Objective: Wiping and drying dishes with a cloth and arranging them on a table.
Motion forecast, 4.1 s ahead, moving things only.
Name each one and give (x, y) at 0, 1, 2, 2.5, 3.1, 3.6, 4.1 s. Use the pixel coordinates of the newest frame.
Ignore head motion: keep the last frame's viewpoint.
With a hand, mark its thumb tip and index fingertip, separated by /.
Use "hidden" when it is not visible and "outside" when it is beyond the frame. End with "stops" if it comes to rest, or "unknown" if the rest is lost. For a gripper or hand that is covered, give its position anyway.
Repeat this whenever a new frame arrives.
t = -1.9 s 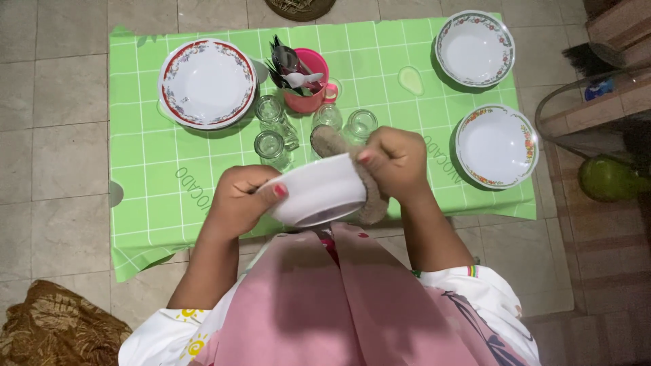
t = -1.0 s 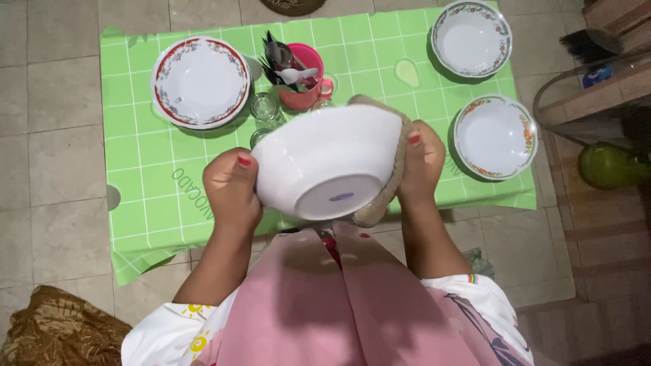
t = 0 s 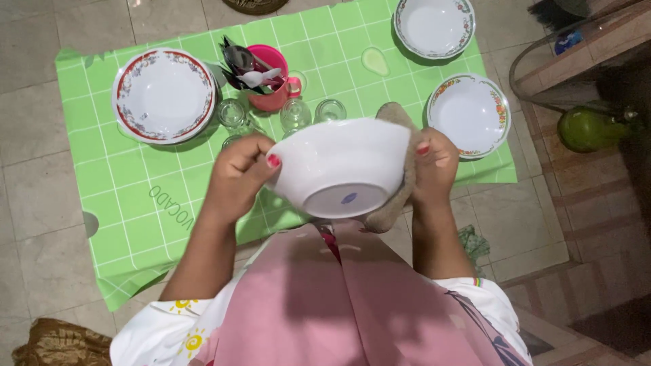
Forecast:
white bowl with green floral rim: (339, 168) (314, 147) (304, 155) (285, 152) (271, 147) (301, 156) (308, 149)
brown cloth: (402, 171) (377, 161) (292, 180) (300, 167) (302, 157) (355, 225) (350, 119)
left hand: (275, 161)/(277, 163) (233, 131)/(242, 137) (248, 154)/(264, 147) (242, 164)/(251, 136) (230, 157)/(237, 130) (219, 159)/(256, 140) (261, 177)/(284, 166)
right hand: (425, 145)/(409, 157) (403, 140)/(378, 131) (271, 244)/(267, 173) (293, 235)/(302, 163) (304, 227)/(298, 157) (359, 183)/(351, 156) (371, 116)/(361, 73)

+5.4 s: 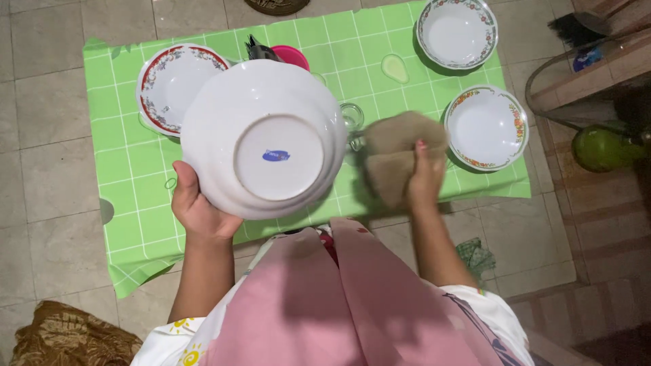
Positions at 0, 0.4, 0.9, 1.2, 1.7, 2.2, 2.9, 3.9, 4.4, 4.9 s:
white bowl with green floral rim: (264, 139) (295, 153) (350, 181) (386, 152) (392, 72) (379, 60) (351, 54) (335, 56) stops
brown cloth: (401, 158) (407, 151) (414, 144) stops
pink mug holding cutlery: (285, 58) (285, 58) (285, 58) (285, 58) (285, 58) (295, 72) (271, 86) (273, 85) (287, 82) (287, 82)
left hand: (174, 165)/(220, 129) (255, 179)/(269, 160) (288, 174)/(310, 162) (303, 140)/(313, 119) (365, 28)/(359, 33) (346, 49)/(337, 40) (287, 108)/(294, 84) (316, 81)/(313, 73) (280, 124)/(280, 121) (181, 128)/(160, 127)
right hand: (423, 139)/(431, 135) (385, 161)/(404, 142) (400, 194)/(381, 164) (422, 173)/(418, 141) (398, 105)/(401, 98) (384, 89)/(379, 76) (360, 85)/(350, 72) (340, 94)/(338, 73) (297, 99)/(298, 97) (215, 129)/(204, 111)

